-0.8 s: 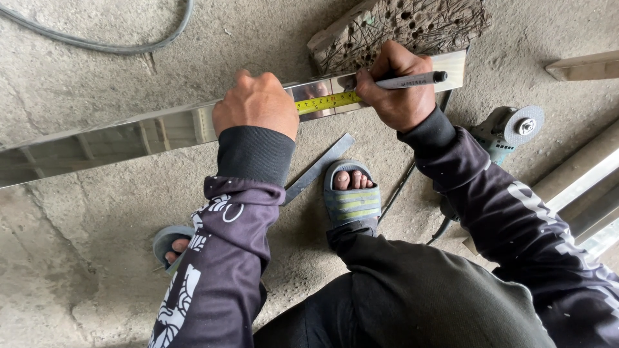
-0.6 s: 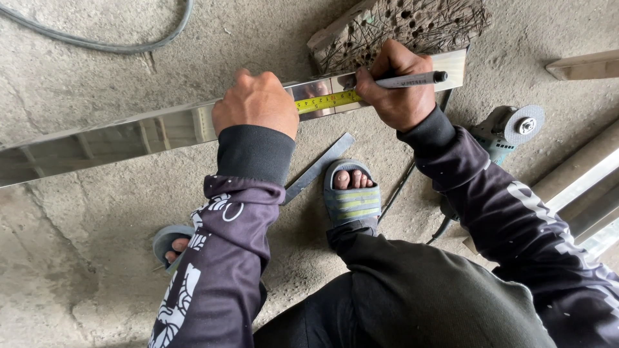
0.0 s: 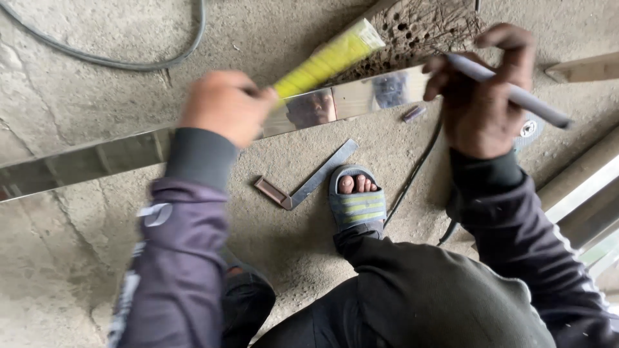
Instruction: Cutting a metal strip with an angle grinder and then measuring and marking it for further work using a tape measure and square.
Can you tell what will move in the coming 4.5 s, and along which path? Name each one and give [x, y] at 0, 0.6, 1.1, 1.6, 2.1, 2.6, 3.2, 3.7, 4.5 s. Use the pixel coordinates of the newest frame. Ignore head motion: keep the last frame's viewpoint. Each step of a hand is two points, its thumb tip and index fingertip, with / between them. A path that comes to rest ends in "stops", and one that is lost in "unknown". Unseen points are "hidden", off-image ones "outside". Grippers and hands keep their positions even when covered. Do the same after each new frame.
yellow tape measure: [305, 75] [186, 104] stops
white marker pen: [503, 88] [436, 191] [483, 138] [410, 104] [396, 104] [382, 122] [376, 134] [403, 170] [430, 130]
metal try square: [311, 182] [311, 182] [305, 225] [337, 137] [341, 139] [341, 141] [342, 140] [339, 141] [256, 197]
left hand: [261, 94]/[254, 104] [279, 191]/[280, 168] [269, 169]/[280, 147] [336, 90]/[310, 70] [339, 94]/[315, 68] [340, 93]/[317, 69] [342, 94]/[317, 67] [334, 102]/[318, 84] [324, 185]/[322, 176]
right hand: [488, 69]/[478, 49] [407, 160]/[407, 157] [465, 103]/[442, 94] [385, 69]/[389, 77] [373, 86]/[375, 84] [365, 105]/[373, 104] [357, 119]/[365, 115] [378, 163]/[389, 154] [404, 137]/[423, 117]

